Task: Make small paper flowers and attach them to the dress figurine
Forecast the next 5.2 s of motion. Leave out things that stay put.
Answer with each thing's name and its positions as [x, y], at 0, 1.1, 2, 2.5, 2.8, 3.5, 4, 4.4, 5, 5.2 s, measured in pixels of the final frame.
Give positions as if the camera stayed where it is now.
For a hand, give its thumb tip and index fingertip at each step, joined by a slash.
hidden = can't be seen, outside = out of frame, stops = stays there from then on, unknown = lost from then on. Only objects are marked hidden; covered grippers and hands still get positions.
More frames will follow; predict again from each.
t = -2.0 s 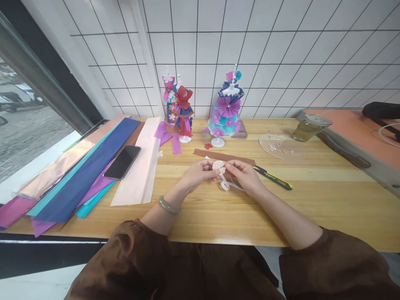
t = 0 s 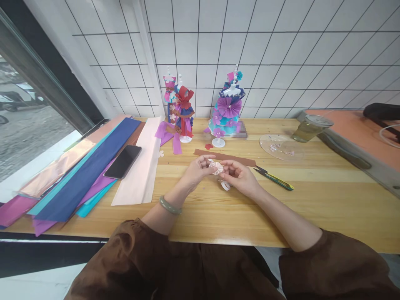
left hand: [218, 169]/[216, 157] [224, 175]/[221, 161] [226, 177]/[222, 160] [223, 173]/[216, 155] [220, 170]/[214, 154] [217, 167]/[214, 155] [219, 170]/[217, 156] stops
right hand: [221, 175]/[219, 165] [225, 170]/[225, 160] [225, 170]/[224, 160] [230, 164]/[226, 158] [223, 170]/[222, 160] [224, 171]/[223, 159] [226, 169]/[223, 160] [226, 169]/[224, 159] [224, 173]/[222, 160] [222, 175]/[221, 162]

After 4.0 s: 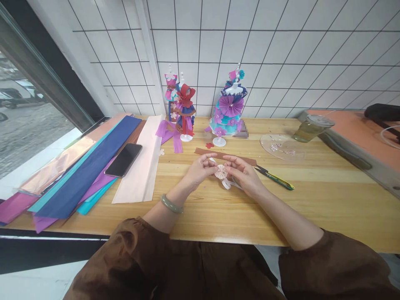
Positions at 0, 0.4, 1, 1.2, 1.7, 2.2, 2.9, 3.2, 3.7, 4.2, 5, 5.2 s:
pale pink pleated paper flower: [221, 172] [220, 171] [219, 173] [219, 174] [219, 174] [221, 172] [221, 171] [220, 171] [220, 168] [212, 165] hidden hidden
white tape roll with trailing strip: [236, 184] [236, 184] [236, 184] [236, 184] [236, 184] [236, 184] [236, 184] [236, 184] [236, 184] [236, 184] [231, 177] [230, 176]
left hand: [220, 169]/[218, 155] [219, 169]/[218, 156] [220, 172]/[221, 158] [219, 172]/[220, 158] [220, 172]/[219, 158] [221, 172]/[219, 159] [220, 170]/[218, 158] [218, 170]/[217, 158] [217, 163]/[215, 154] [215, 164]/[212, 155] [213, 174]/[223, 162] [219, 180]/[228, 168]
right hand: [227, 168]/[224, 159] [227, 168]/[226, 157] [225, 172]/[223, 159] [223, 174]/[222, 161] [222, 172]/[221, 160] [220, 173]/[220, 161] [221, 172]/[220, 161] [221, 173]/[220, 160] [223, 171]/[223, 158] [237, 158]/[235, 150] [225, 181]/[225, 184] [225, 180]/[224, 182]

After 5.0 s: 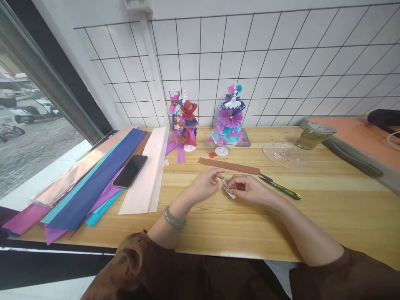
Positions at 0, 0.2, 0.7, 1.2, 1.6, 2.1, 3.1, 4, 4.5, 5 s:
yellow and black thread snips: [267, 180] [267, 180] [267, 180] [267, 180] [267, 180] [267, 180] [249, 167] [232, 178] [234, 186] [234, 186]
left hand: [217, 183]/[226, 171] [224, 190]/[232, 178] [227, 182]/[227, 185] [225, 179]/[225, 181] [223, 175]/[222, 177] [226, 180]/[221, 176] [225, 176]/[221, 172] [223, 175]/[222, 177] [229, 182]/[229, 186] [229, 182]/[229, 187]
right hand: [230, 191]/[230, 194] [229, 189]/[229, 192] [228, 186]/[227, 185] [227, 185]/[223, 180] [226, 185]/[223, 175] [234, 176]/[231, 167] [250, 166]/[243, 165] [237, 182]/[228, 179] [240, 187]/[251, 196] [240, 189]/[247, 197]

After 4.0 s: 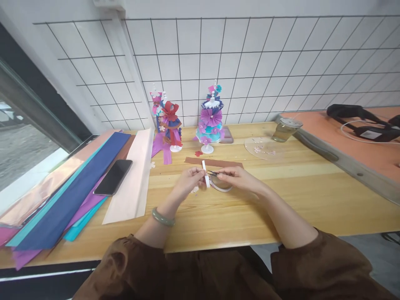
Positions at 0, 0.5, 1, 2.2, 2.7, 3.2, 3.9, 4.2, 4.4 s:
yellow and black thread snips: [215, 174] [217, 181] [217, 182] [250, 165] stops
left hand: [208, 172]/[207, 175] [213, 178]/[214, 183] [213, 179]/[214, 183] [204, 169]/[204, 171] [207, 170]/[211, 169] [210, 172]/[213, 169] [210, 174]/[212, 171] [210, 174]/[213, 173] [211, 176]/[214, 177]
right hand: [220, 178]/[213, 175] [223, 182]/[233, 189] [223, 184]/[230, 191] [248, 165]/[253, 172] [221, 170]/[217, 169] [216, 172]/[214, 175] stops

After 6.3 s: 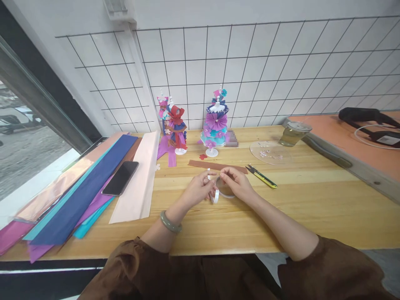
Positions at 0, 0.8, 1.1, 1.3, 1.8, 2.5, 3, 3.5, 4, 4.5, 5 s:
left hand: [217, 180]/[217, 175] [200, 169]/[199, 159] [182, 153]/[179, 151] [181, 151]/[179, 150] [181, 149]/[178, 149] [181, 150]/[180, 150] [181, 150]/[180, 150] [181, 150]/[181, 149] [183, 149]/[180, 150] stops
right hand: [222, 175]/[220, 177] [219, 178]/[219, 181] [217, 178]/[216, 182] [216, 181]/[216, 185] [216, 181]/[215, 183] [190, 155]/[193, 158] [183, 149]/[186, 149] [182, 148]/[187, 150] [182, 148]/[187, 150] [185, 146]/[187, 150] [193, 186]/[195, 185]

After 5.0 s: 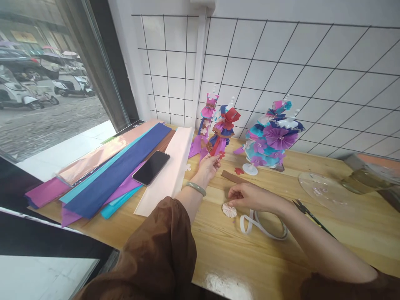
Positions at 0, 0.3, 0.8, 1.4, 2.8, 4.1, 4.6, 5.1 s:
pale pink pleated paper flower: [229, 210] [230, 213] [231, 211] [225, 175] [221, 154] stops
right hand: [230, 204]/[231, 203] [231, 212]/[229, 211] [231, 212]/[227, 211] [226, 175]/[226, 178] [222, 154]/[221, 150] [225, 153]/[225, 150] [220, 154]/[225, 153] [222, 155]/[222, 156]

